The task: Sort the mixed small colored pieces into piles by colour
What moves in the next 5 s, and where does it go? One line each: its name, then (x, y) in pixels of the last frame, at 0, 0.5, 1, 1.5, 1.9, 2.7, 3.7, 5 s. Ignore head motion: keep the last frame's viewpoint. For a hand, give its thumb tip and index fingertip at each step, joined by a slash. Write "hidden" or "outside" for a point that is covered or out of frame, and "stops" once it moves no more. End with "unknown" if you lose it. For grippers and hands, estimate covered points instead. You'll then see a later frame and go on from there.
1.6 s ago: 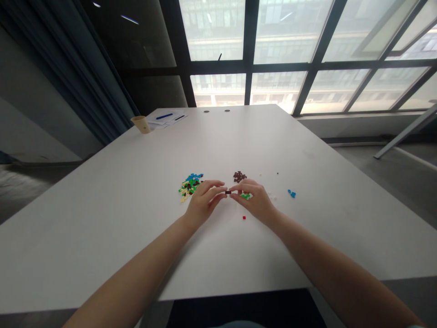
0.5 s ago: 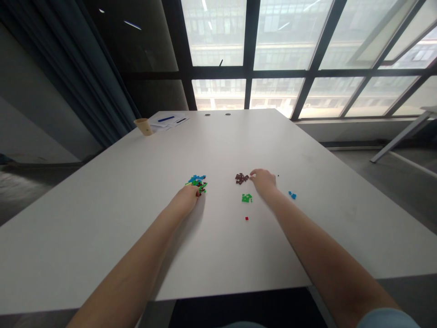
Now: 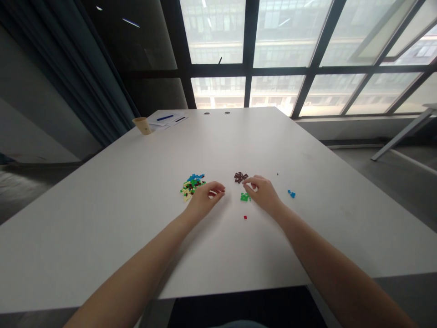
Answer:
small brown brick: (223, 192) (236, 211) (237, 210) (233, 191) (234, 190) (244, 176) (247, 176) hidden
left hand: (224, 192)/(224, 191) (232, 195)/(236, 194) (236, 209)/(238, 212) (233, 192)/(234, 189) (232, 192)/(231, 188) (197, 182)/(203, 183) (201, 183)/(204, 183) (231, 187)/(233, 185)
right hand: (246, 185)/(242, 185) (250, 187)/(243, 188) (245, 193)/(241, 195) (240, 193)/(237, 191) (239, 193)/(235, 192) (249, 175)/(248, 177) (256, 181)/(252, 181) (235, 190)/(229, 187)

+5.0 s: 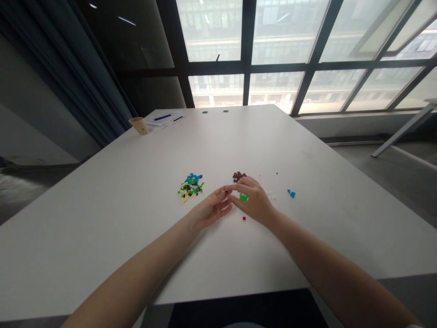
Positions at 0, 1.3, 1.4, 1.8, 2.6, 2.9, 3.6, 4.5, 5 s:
small brown brick: (227, 193) (245, 180) (245, 180) hidden hidden hidden hidden hidden hidden
small green brick: hidden hidden hidden hidden hidden (229, 196) (250, 199) (248, 198) hidden
small green brick: hidden hidden hidden hidden hidden hidden hidden (202, 186) (219, 189)
left hand: (227, 191)/(230, 189) (197, 187)/(199, 192) (197, 187)/(199, 191) (211, 186)/(210, 185) (226, 192)/(225, 189) (230, 196)/(230, 193) (200, 189)/(204, 191) (198, 188)/(203, 188) (219, 190)/(219, 190)
right hand: (231, 195)/(225, 191) (250, 184)/(246, 184) (250, 184)/(247, 185) (248, 186)/(244, 188) (239, 188)/(234, 189) (231, 196)/(227, 194) (254, 200)/(253, 200) (254, 193)/(252, 194) (249, 191)/(247, 193)

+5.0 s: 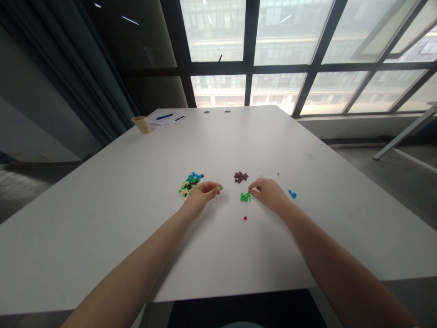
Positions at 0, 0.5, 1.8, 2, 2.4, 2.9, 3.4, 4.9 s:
small green brick: (221, 188) (229, 194) (252, 198) (252, 198) hidden hidden hidden hidden
small green brick: hidden hidden hidden hidden (220, 185) (231, 191) (232, 193) (250, 197)
left hand: (221, 188)/(221, 188) (226, 195)/(227, 194) (204, 188)/(210, 190) (204, 188)/(208, 191) (218, 188)/(220, 187) (231, 194)/(234, 190) (229, 196)/(232, 185) (213, 189)/(215, 191)
right hand: (250, 190)/(248, 192) (238, 190)/(236, 188) (257, 197)/(255, 197) (257, 196)/(253, 198) (254, 188)/(250, 189) (243, 190)/(239, 191) (238, 195)/(235, 193) (252, 191)/(250, 191)

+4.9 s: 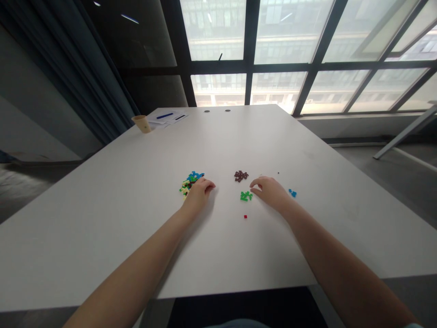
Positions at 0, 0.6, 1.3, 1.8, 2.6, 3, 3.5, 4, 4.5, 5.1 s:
tiny pale cream brick: hidden (233, 192) (233, 193) (236, 188) (268, 173) stops
left hand: (213, 187)/(216, 189) (231, 190)/(229, 189) (232, 194)/(231, 187) (232, 191)/(227, 182) (198, 188)/(203, 188) (195, 187)/(201, 188) (194, 186)/(198, 187) (194, 185)/(199, 187) (195, 186)/(195, 187) (197, 185)/(199, 187)
right hand: (252, 189)/(250, 189) (248, 188)/(245, 188) (243, 187)/(238, 187) (242, 188)/(238, 191) (272, 174)/(268, 174) (273, 176)/(268, 175) (270, 175)/(266, 175) (271, 176)/(267, 176) (270, 177)/(263, 176) (274, 176)/(269, 174)

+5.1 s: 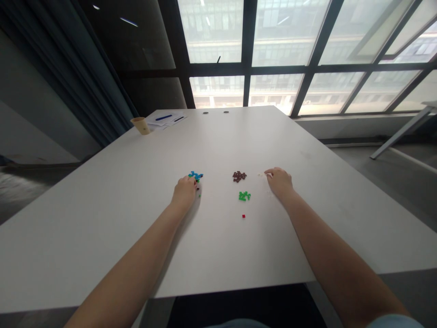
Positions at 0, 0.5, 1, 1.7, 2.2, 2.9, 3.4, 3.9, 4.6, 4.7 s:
small green brick: hidden (223, 186) (226, 189) (228, 192) (248, 191) (247, 193) (247, 193) hidden hidden hidden
left hand: (195, 184)/(197, 187) (223, 185)/(220, 183) (227, 190)/(224, 185) (229, 192)/(224, 181) (194, 201)/(190, 194) (199, 192)/(202, 191) (206, 188)/(207, 191) (229, 191)/(229, 191) stops
right hand: (269, 175)/(265, 174) (255, 174)/(250, 173) (241, 181)/(237, 181) (231, 193)/(226, 193) (253, 194)/(248, 194) (253, 193)/(247, 192) (253, 189)/(248, 188) (250, 187)/(245, 185) (229, 194)/(228, 196) (230, 193)/(229, 196)

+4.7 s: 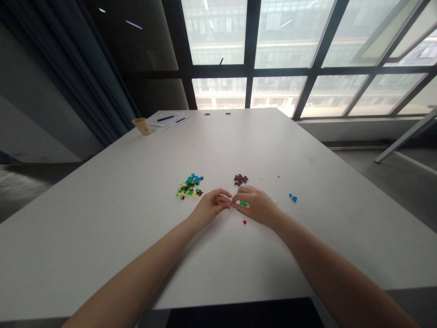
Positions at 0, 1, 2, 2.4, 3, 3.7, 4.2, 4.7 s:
small green brick: (231, 203) (252, 201) (252, 201) hidden hidden hidden hidden hidden
small brown brick: (199, 192) (201, 191) (226, 197) (228, 198) (229, 200) (228, 197) (248, 182) (245, 180)
left hand: (233, 205)/(231, 198) (198, 192)/(205, 192) (228, 198)/(225, 193) (228, 198)/(229, 193) (230, 197)/(230, 195) (229, 196)/(228, 194) (200, 194)/(204, 194) (204, 191)/(210, 188)
right hand: (234, 204)/(233, 206) (258, 197)/(256, 197) (248, 194)/(247, 196) (245, 194)/(245, 197) (244, 194)/(243, 197) (231, 198)/(227, 200) (250, 183)/(248, 185) (253, 187)/(247, 184)

